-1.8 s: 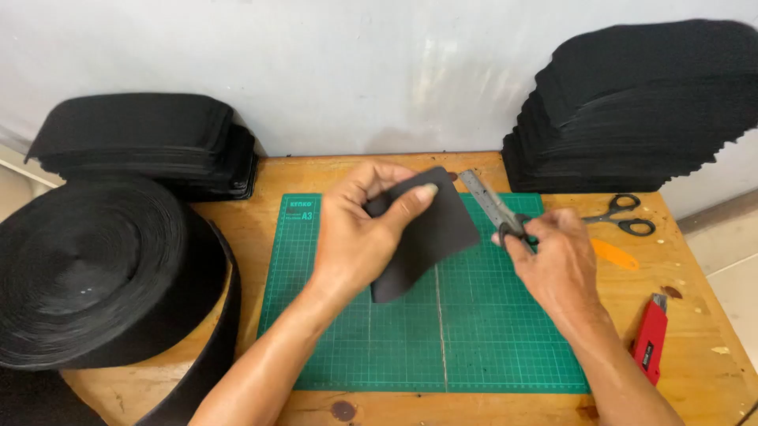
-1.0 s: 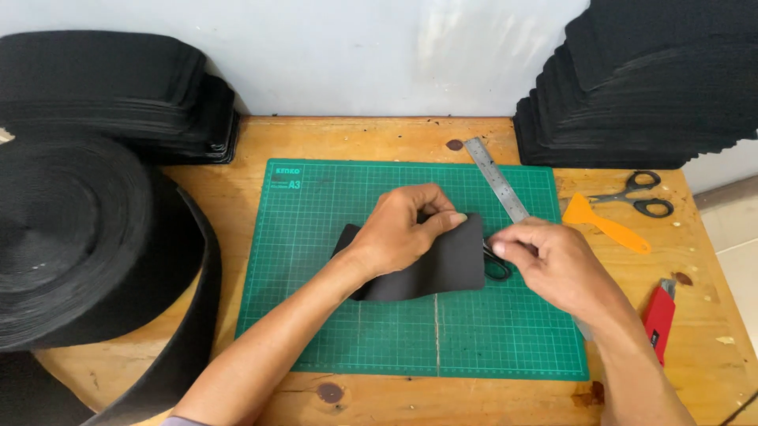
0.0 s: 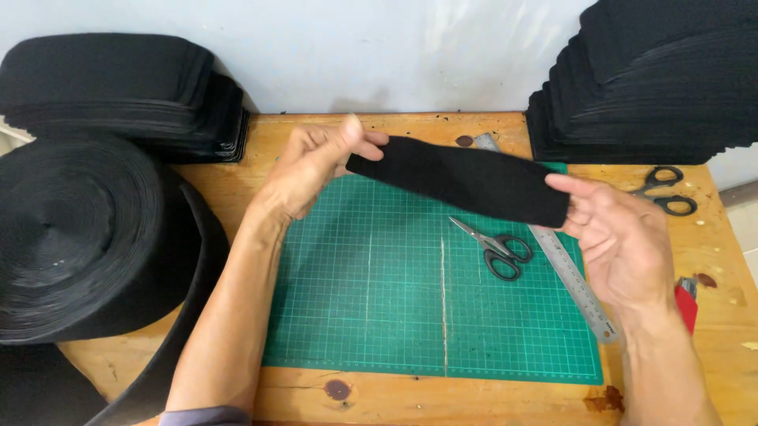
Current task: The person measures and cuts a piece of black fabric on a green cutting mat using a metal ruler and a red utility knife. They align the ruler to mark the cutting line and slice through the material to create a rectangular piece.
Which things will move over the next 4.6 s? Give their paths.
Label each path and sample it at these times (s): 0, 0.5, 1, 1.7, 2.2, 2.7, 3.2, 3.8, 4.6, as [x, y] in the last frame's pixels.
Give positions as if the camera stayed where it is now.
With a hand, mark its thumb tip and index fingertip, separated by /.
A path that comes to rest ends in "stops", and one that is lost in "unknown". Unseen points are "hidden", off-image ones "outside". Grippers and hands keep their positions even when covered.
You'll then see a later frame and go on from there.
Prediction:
cut black fabric piece: [462, 180] [473, 161] [505, 156] outside outside [718, 2] outside outside hidden
metal ruler: [550, 240] [550, 240] [550, 240] [550, 240] [550, 240] [550, 240] [550, 240] [540, 222] [544, 223]
long black fabric strip on a roll: [172, 349] [172, 349] [172, 349] [172, 349] [172, 349] [172, 349] [172, 349] [172, 349] [225, 331]
left hand: [359, 124]/[380, 158] [381, 138]/[381, 126] [391, 130]/[389, 136] outside outside [741, 26]/outside [728, 47]/outside [417, 151]/[400, 142] [311, 312]/[310, 328]
right hand: [589, 202]/[561, 179] [563, 192]/[591, 188] [633, 178]/[646, 181] outside outside outside outside [556, 271]/[542, 244] [487, 291]/[490, 262]

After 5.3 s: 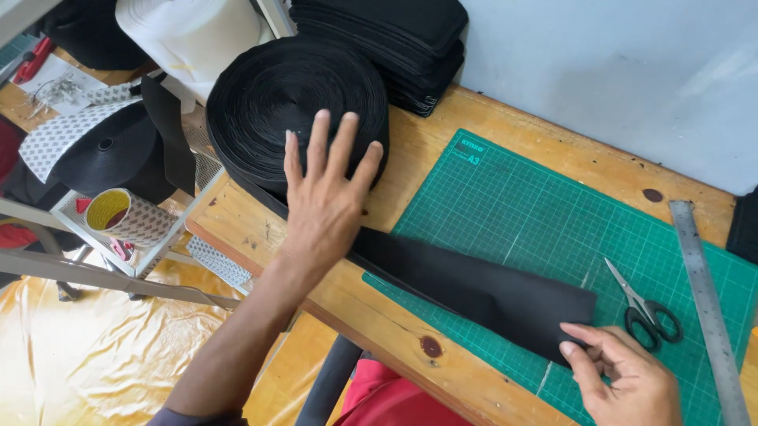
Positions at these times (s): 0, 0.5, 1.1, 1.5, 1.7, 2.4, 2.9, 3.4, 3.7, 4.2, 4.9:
small black-handled scissors: [640, 306] [640, 306] [640, 306] [640, 306] [640, 306] [640, 306] [640, 306] [651, 296] [654, 267] [660, 268] [660, 268]
long black fabric strip on a roll: [456, 284] [507, 309] [502, 298] [510, 291] [515, 293] [513, 299] [534, 303] [536, 297] [535, 300] [541, 303] [537, 292]
left hand: [354, 176]/[374, 147] [394, 294]/[400, 270] [356, 237]/[367, 234] [366, 229]/[379, 213] [366, 256]/[397, 236] [431, 236]/[435, 230] [551, 367]/[587, 333] [548, 372]/[585, 334] [548, 370]/[585, 334] [563, 378]/[609, 337] [612, 390]/[612, 349]
right hand: [567, 341]/[561, 327] [646, 366]/[649, 357] [662, 381]/[651, 379] [655, 392]/[654, 387] [653, 394]/[655, 386] [652, 409]/[659, 376] [657, 414]/[657, 380] [626, 345]/[649, 309] [636, 327]/[661, 291] [639, 405]/[670, 379] [689, 421]/[676, 375]

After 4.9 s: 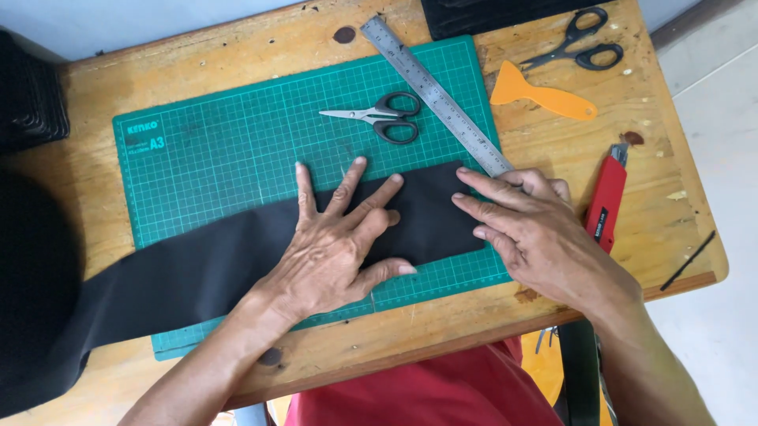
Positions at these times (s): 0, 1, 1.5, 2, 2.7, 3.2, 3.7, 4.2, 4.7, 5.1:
long black fabric strip on a roll: [284, 243] [280, 234] [279, 231] [276, 231] [283, 230] [278, 227] [282, 236] [288, 233] stops
left hand: [408, 266]/[396, 222] [424, 257]/[435, 196] [421, 255]/[435, 193] [421, 257]/[434, 194] [420, 258]/[435, 195] [423, 257]/[442, 201] [441, 250]/[455, 183] [447, 248]/[461, 187] stops
right hand: [484, 228]/[454, 198] [538, 302]/[553, 281] unknown

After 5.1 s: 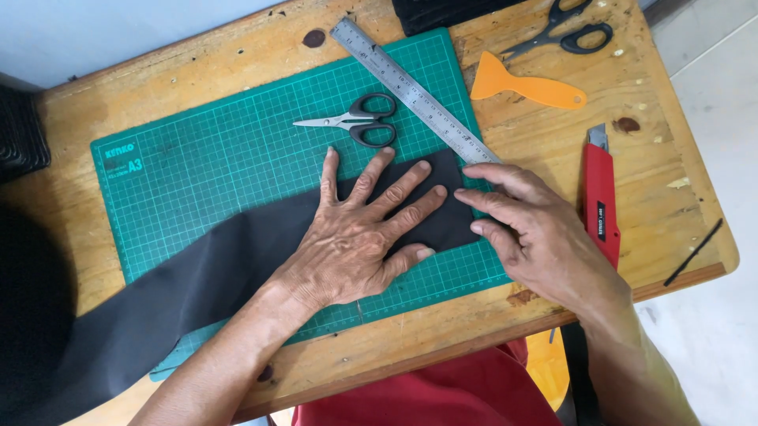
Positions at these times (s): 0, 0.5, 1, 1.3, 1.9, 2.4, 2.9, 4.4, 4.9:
long black fabric strip on a roll: [263, 246] [261, 249] [261, 245] [261, 245] [246, 246] [281, 249] [266, 253] [280, 242] [271, 246]
left hand: [429, 254]/[443, 190] [430, 256]/[444, 190] [430, 256]/[444, 190] [430, 256]/[444, 189] [388, 273]/[391, 200] [259, 304]/[250, 257] [106, 296]/[136, 296] [230, 300]/[233, 247] [214, 292]/[221, 246]
right hand: [475, 222]/[454, 194] [459, 218]/[446, 182] [454, 218]/[451, 179] [460, 220]/[446, 181] [444, 224]/[446, 182] [447, 224]/[445, 181] [445, 224]/[443, 183] [447, 222]/[445, 182] [448, 219]/[434, 190]

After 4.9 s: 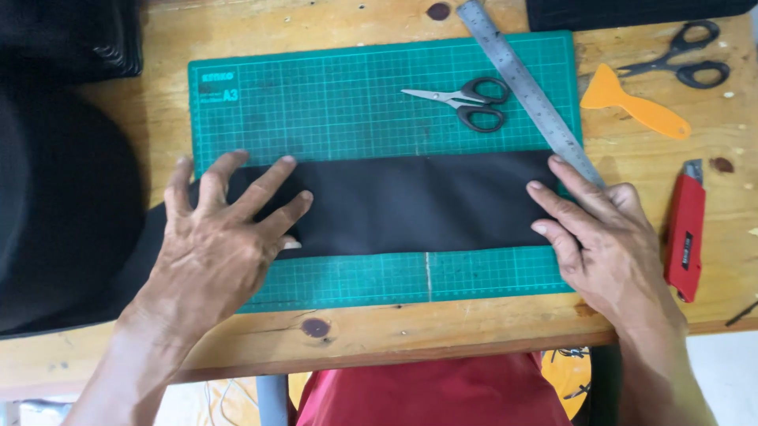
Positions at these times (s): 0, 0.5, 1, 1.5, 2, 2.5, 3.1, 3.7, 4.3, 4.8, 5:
long black fabric strip on a roll: [355, 207] [388, 208] [373, 204] [371, 202] [371, 199] [380, 200] [372, 210] [365, 209] stops
left hand: [286, 241]/[305, 197] [411, 237]/[381, 148] [404, 242]/[443, 208] [414, 253]/[445, 207] [409, 251]/[442, 206] [351, 252]/[372, 203] [319, 250]/[342, 206] [325, 250]/[347, 207] [325, 249]/[348, 206] [325, 248]/[343, 204] [322, 251]/[328, 202]
right hand: [536, 219]/[530, 187] [538, 219]/[533, 187] [547, 216]/[542, 191] [541, 220]/[541, 186] [536, 228]/[540, 189] [540, 225]/[539, 192] [539, 225]/[540, 191] [545, 228]/[536, 191] [560, 232]/[538, 189] [525, 234]/[527, 193] [527, 236]/[527, 195]

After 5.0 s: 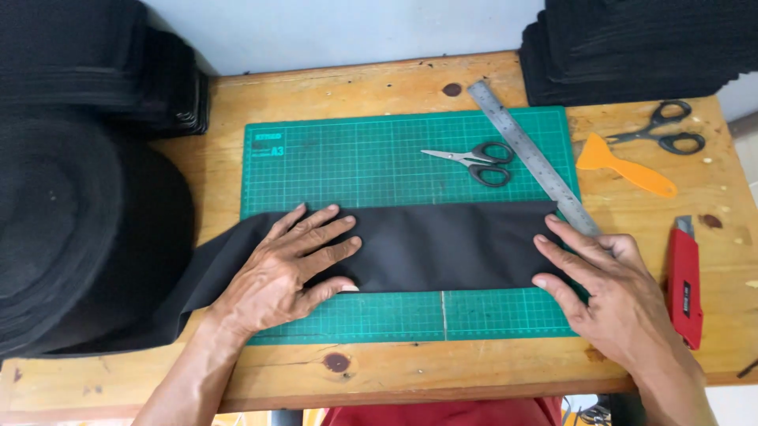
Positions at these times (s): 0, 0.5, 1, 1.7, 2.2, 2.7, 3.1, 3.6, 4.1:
metal ruler: [539, 166] [539, 166] [539, 166] [539, 166] [539, 166] [537, 168] [539, 170] [547, 157] [415, 227]
right hand: [537, 280]/[535, 242] [538, 275]/[540, 242] [537, 278]/[540, 242] [537, 277]/[536, 241] [562, 272]/[536, 243] [563, 274]/[540, 245] [576, 240]/[577, 222] [592, 223]/[597, 220] [442, 280]/[437, 240]

